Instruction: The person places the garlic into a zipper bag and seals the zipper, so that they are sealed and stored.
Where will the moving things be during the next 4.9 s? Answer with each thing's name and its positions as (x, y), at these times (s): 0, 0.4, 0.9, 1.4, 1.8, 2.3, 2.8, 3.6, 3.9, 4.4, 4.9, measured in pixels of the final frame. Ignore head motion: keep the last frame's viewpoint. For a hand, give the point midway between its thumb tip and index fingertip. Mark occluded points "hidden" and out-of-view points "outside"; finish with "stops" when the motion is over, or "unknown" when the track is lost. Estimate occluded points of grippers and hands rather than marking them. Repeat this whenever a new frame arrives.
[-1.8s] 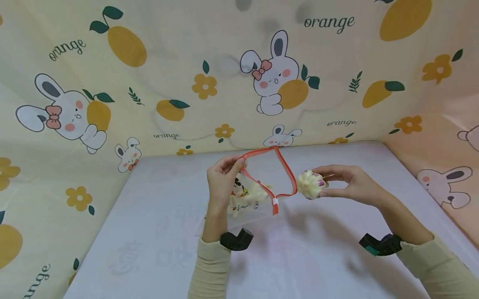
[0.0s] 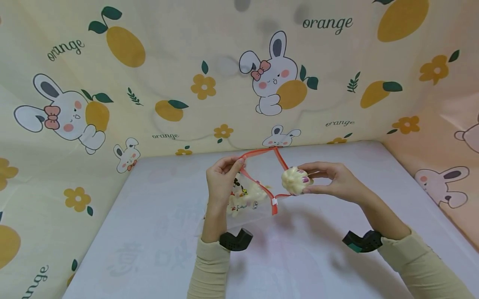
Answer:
clear cartoon-print zipper bag with red seal: (252, 188) (252, 188) (252, 188) (252, 189) (251, 189) (250, 190) (250, 190) (252, 194) (252, 194) (249, 196) (241, 199)
white garlic bulb with purple streaks: (295, 180) (289, 178) (278, 175) (270, 172) (263, 170) (259, 176) (257, 177) (260, 182) (260, 182) (266, 184) hidden
left hand: (247, 159) (247, 160) (247, 160) (247, 160) (247, 159) (246, 159) (245, 159) (248, 164) (248, 165) (260, 171) (280, 183)
right hand: (305, 180) (298, 178) (288, 175) (278, 173) (271, 171) (270, 171) (287, 178) (307, 196) (300, 198) (295, 197) (293, 195)

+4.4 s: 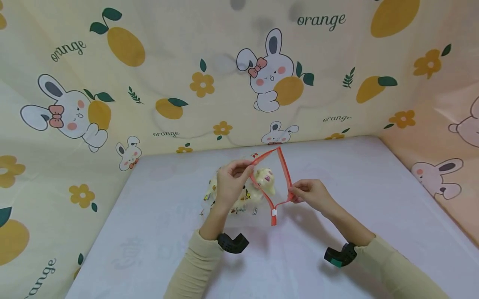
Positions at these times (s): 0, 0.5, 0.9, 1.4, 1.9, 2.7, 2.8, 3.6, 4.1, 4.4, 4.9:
clear cartoon-print zipper bag with red seal: (248, 190) (240, 194) (244, 201) (248, 204) (248, 205) (249, 201) (249, 200) (249, 200) (249, 200) (246, 200) (234, 190)
left hand: (258, 165) (278, 176) (286, 191) (289, 205) (282, 226) (295, 255) (299, 253) (310, 245) (309, 240) (305, 236) (290, 219)
right hand: (293, 191) (290, 189) (294, 193) (299, 205) (299, 213) (296, 195) (299, 198) (304, 223) (304, 232) (300, 229) (284, 215)

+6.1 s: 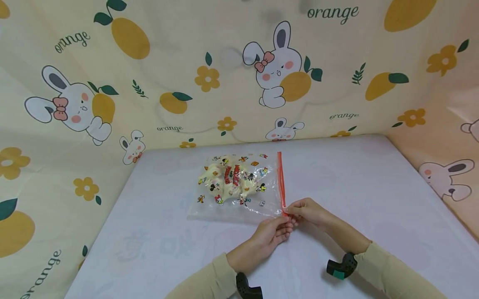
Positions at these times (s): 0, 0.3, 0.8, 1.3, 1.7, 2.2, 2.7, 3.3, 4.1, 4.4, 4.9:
right hand: (288, 214) (288, 212) (287, 208) (287, 207) (287, 205) (287, 204) (286, 202) (287, 200) stops

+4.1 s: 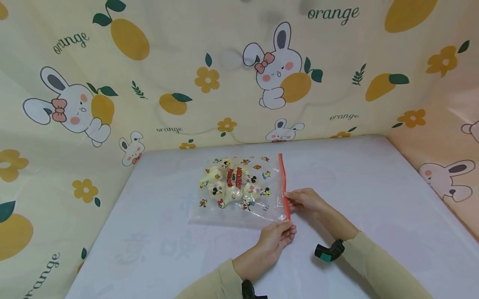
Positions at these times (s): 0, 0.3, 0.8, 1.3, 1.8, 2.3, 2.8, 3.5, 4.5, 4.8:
right hand: (287, 197) (288, 196) (289, 199) (289, 197) (289, 194) (288, 192) (289, 190) (288, 187) (287, 182) (287, 181)

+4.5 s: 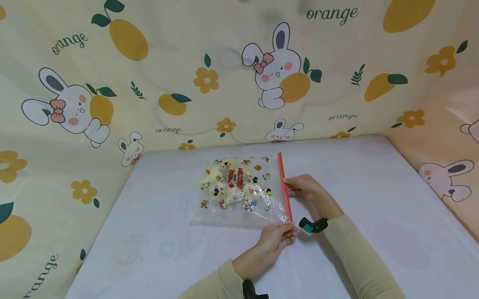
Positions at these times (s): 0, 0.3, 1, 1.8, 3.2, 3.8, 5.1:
right hand: (287, 182) (287, 181) (287, 180) (287, 178) (286, 172) (286, 171) (286, 167)

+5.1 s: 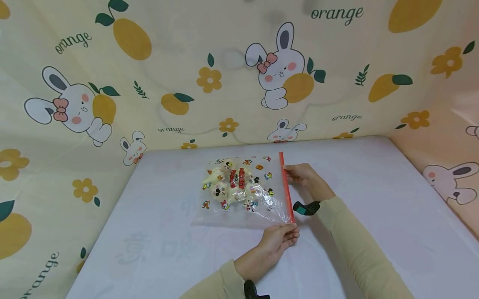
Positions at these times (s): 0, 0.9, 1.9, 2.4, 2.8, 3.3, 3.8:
right hand: (288, 168) (288, 165) (287, 162) (287, 161) (288, 160) stops

